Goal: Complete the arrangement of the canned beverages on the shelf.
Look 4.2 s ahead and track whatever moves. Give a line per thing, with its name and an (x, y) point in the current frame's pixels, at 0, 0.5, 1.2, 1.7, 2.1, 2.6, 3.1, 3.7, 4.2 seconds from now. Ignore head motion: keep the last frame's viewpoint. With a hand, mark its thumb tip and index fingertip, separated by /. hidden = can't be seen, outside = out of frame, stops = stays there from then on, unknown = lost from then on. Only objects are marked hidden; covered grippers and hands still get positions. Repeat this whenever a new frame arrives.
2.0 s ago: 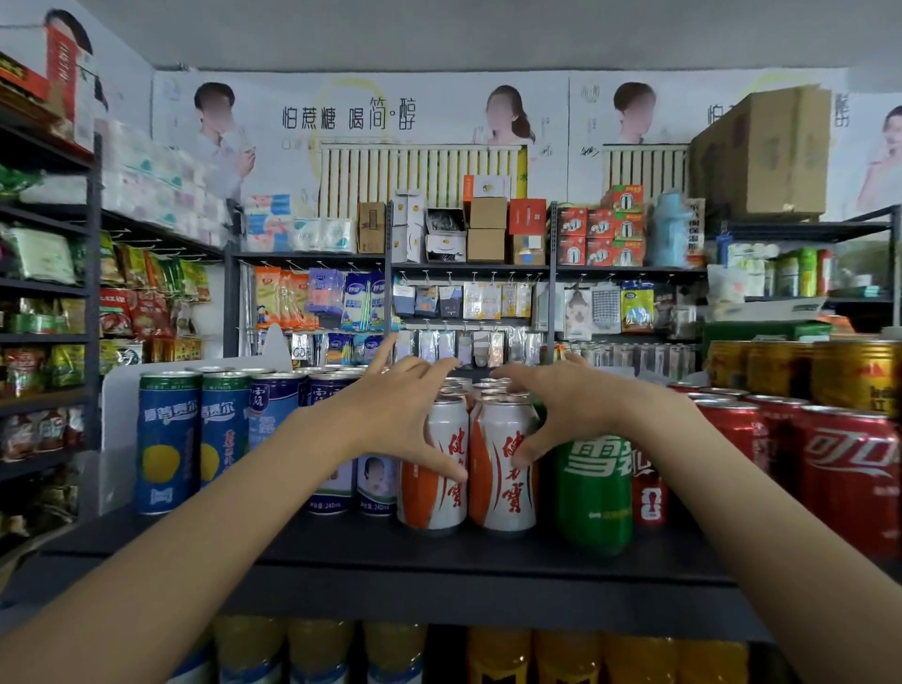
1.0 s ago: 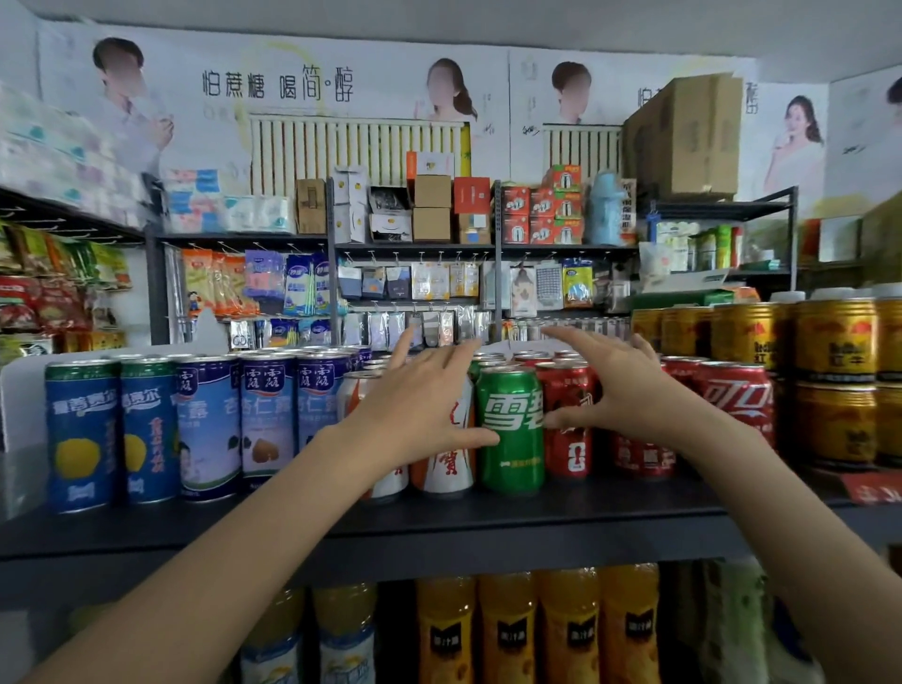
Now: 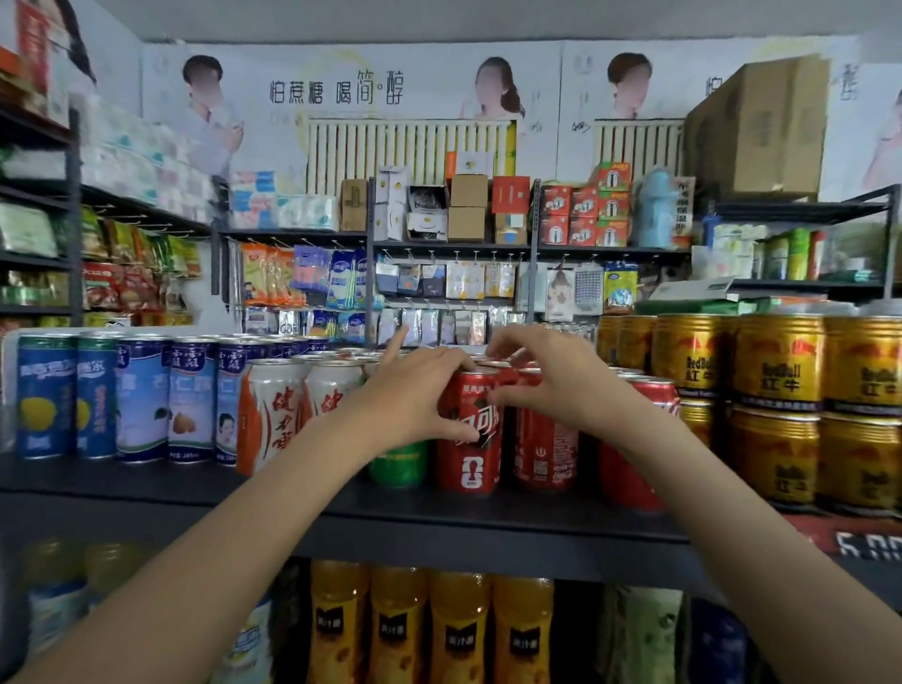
left hand: (492, 431)/(485, 359) (489, 432)/(480, 363) (483, 428)/(473, 370) (481, 428)/(477, 372) (456, 349)/(468, 347) (458, 368)/(476, 350) (468, 359)/(475, 363) (489, 366)/(489, 365) (489, 360)/(490, 362)
right hand: (481, 392)/(484, 354) (529, 406)/(547, 365) (544, 396)/(541, 372) (550, 426)/(523, 372) (510, 350)/(504, 343) (485, 369)/(486, 364) (523, 343)/(519, 341) (546, 364)/(539, 364) (539, 363)/(531, 364)

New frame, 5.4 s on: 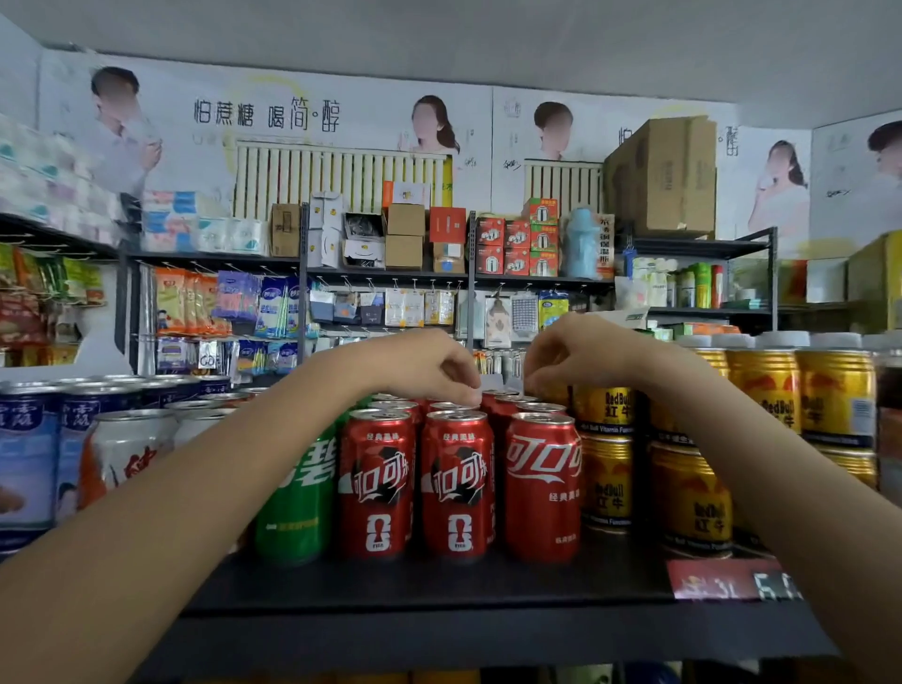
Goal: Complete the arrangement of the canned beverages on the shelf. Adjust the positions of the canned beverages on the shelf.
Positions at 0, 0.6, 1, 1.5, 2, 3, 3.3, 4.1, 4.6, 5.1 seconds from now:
left hand: (485, 397)/(484, 388) (466, 406)/(466, 405) (463, 409)/(467, 406) (465, 389)/(470, 387) (447, 401)/(463, 397) (438, 402)/(474, 397) (428, 375)/(455, 363) (464, 441)/(467, 418) (434, 397)/(447, 395) (443, 407)/(446, 406)
right hand: (517, 383)/(518, 380) (487, 400)/(494, 401) (511, 409)/(509, 412) (506, 391)/(501, 388) (477, 397)/(489, 391) (487, 397)/(493, 392) (495, 346)/(489, 353) (516, 454)/(499, 411) (477, 384)/(466, 383) (463, 394)/(457, 394)

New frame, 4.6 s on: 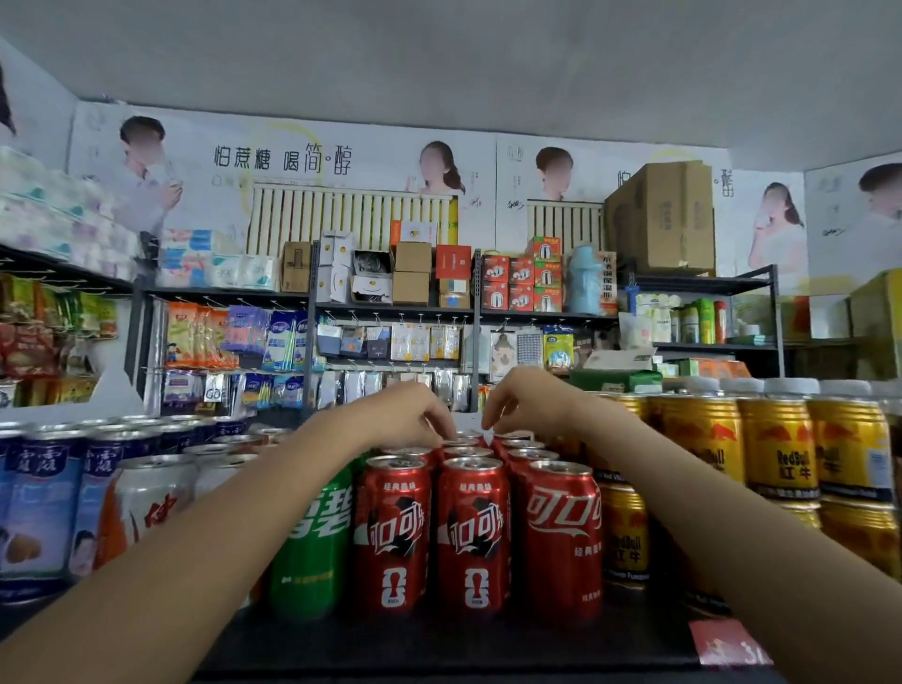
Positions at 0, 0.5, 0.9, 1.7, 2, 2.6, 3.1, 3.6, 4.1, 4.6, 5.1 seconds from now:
classic red Coca-Cola can: (562, 542) (562, 542) (562, 542) (555, 533) (551, 530) stops
gold Red Bull can: (620, 430) (620, 430) (620, 430) (620, 430) (620, 430) (620, 430) (620, 430) (620, 434) (617, 435) (626, 439) (635, 441)
gold Red Bull can: (624, 536) (624, 536) (624, 536) (624, 536) (624, 536) (624, 536) (624, 536) (632, 534) (646, 537) (684, 557) (738, 574)
gold Red Bull can: (702, 437) (702, 437) (702, 437) (702, 437) (702, 437) (702, 437) (702, 437) (707, 439) (721, 444) (733, 447) (732, 451)
gold Red Bull can: (709, 578) (709, 578) (709, 578) (709, 578) (709, 578) (709, 578) (709, 578) (737, 552) (748, 554) (760, 557) (751, 562)
left hand: (449, 441)/(461, 438) (457, 450)/(460, 449) (443, 445)/(455, 444) (495, 500)/(496, 449) (493, 499)/(483, 452) (429, 553)/(420, 435) (630, 485)/(600, 397) (650, 468)/(615, 373) (646, 459)/(605, 388) (649, 470)/(609, 390) (658, 472)/(605, 383)
right hand: (491, 427)/(480, 426) (475, 435)/(469, 435) (479, 434)/(469, 434) (543, 511)/(527, 456) (530, 507)/(526, 444) (483, 551)/(478, 439) (691, 473)/(693, 382) (678, 484)/(674, 373) (692, 502)/(684, 380) (690, 501)/(688, 372) (710, 520)/(688, 376)

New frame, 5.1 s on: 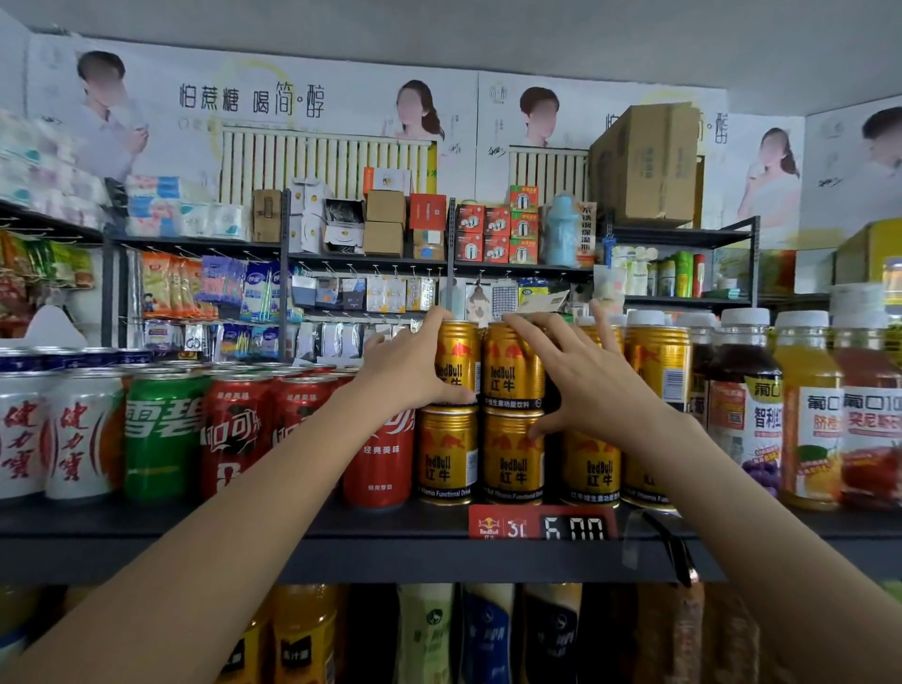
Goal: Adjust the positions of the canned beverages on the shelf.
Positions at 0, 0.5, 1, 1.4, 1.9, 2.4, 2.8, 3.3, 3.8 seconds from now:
gold Red Bull can: (448, 456) (491, 452) stops
gold Red Bull can: (592, 360) (589, 370) (571, 369) (572, 367) (571, 366) (565, 367) (564, 368) (557, 367) (556, 367)
gold Red Bull can: (591, 461) (590, 461) (570, 458) (570, 456) (567, 458) (562, 457) stops
gold Red Bull can: (657, 369) (657, 369) (657, 369) (656, 369) (656, 370) (628, 366) (627, 368) stops
gold Red Bull can: (650, 472) (650, 472) (650, 472) (658, 461) (659, 462) (635, 459) (633, 462) (627, 461) (622, 465)
left hand: (481, 392)/(451, 314) (536, 405)/(530, 295) (544, 413)/(543, 307) (578, 403)/(572, 292) (608, 413)/(601, 301) (599, 412)/(596, 301) (594, 414)/(590, 300) (587, 412)/(583, 299) (518, 357)/(512, 289)
right hand: (517, 432)/(503, 304) (598, 419)/(587, 291) (601, 442)/(581, 331) (640, 389)/(663, 290) (632, 425)/(683, 319) (607, 416)/(652, 314) (605, 417)/(653, 317) (592, 416)/(643, 314) (530, 376)/(551, 285)

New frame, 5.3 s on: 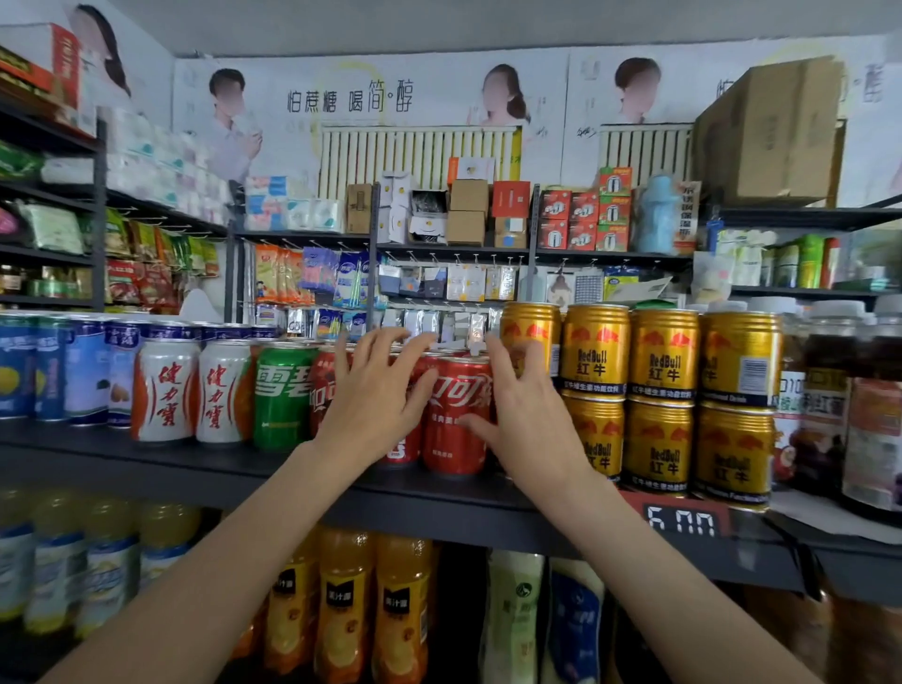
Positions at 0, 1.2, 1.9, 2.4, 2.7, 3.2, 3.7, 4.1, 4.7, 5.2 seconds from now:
gold Red Bull can: (738, 360) (738, 360) (738, 360) (738, 360) (738, 360) (742, 360) (732, 359) (732, 358) (709, 357) (709, 357)
left hand: (436, 367)/(432, 328) (555, 406)/(554, 301) (645, 388)/(654, 278) (628, 394)/(624, 286) (628, 394)/(627, 288) (698, 428)/(700, 310) (690, 428)/(693, 310) (685, 421)/(685, 314) (492, 279)/(499, 237) (523, 315)/(554, 312)
right hand: (460, 410)/(483, 325) (618, 430)/(584, 329) (708, 401)/(681, 291) (696, 419)/(656, 304) (697, 437)/(652, 313) (714, 423)/(778, 304) (703, 418)/(772, 302) (697, 410)/(768, 303) (520, 279)/(530, 250) (555, 317)/(559, 311)

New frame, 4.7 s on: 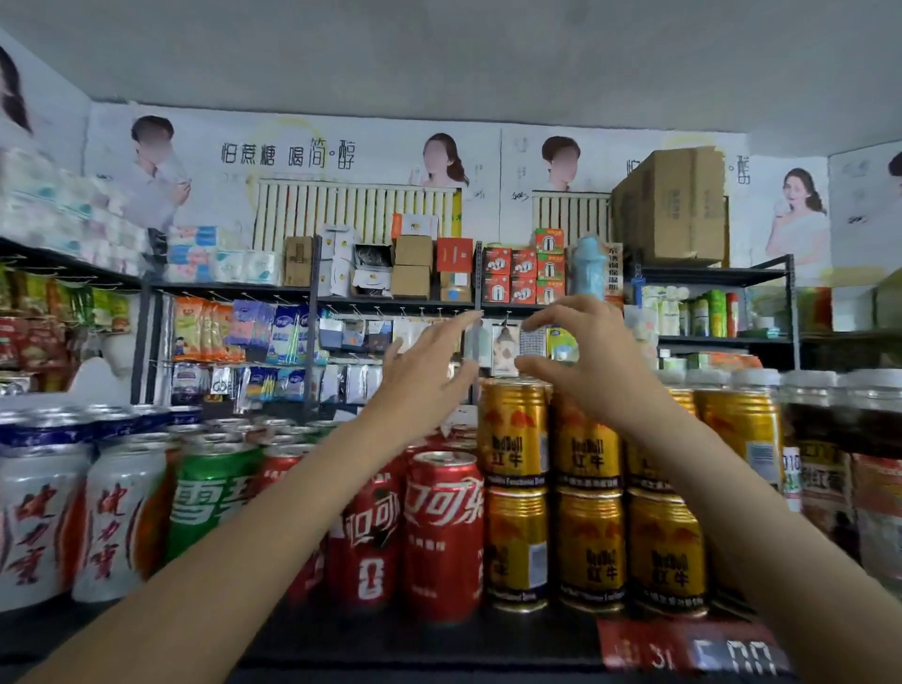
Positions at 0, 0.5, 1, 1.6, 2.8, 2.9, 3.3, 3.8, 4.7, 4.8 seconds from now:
gold Red Bull can: (513, 430) (513, 430) (513, 430) (510, 434) (595, 311) (597, 316) (588, 299) (530, 322) (540, 322) (534, 333)
left hand: (477, 355)/(482, 308) (505, 390)/(537, 385) (519, 383)/(519, 379) (521, 389)/(528, 390) (548, 382)/(532, 379) (547, 390)/(537, 384) (532, 389)/(539, 379) (501, 473)/(505, 463) (514, 489)/(508, 471) (504, 469)/(499, 449)
right hand: (513, 358)/(519, 323) (541, 391)/(541, 383) (548, 389)/(550, 386) (499, 413)/(513, 388) (582, 279)/(609, 262) (585, 284)/(611, 267) (577, 271)/(607, 253) (514, 288)/(545, 274) (531, 284)/(560, 272) (521, 295)/(549, 281)

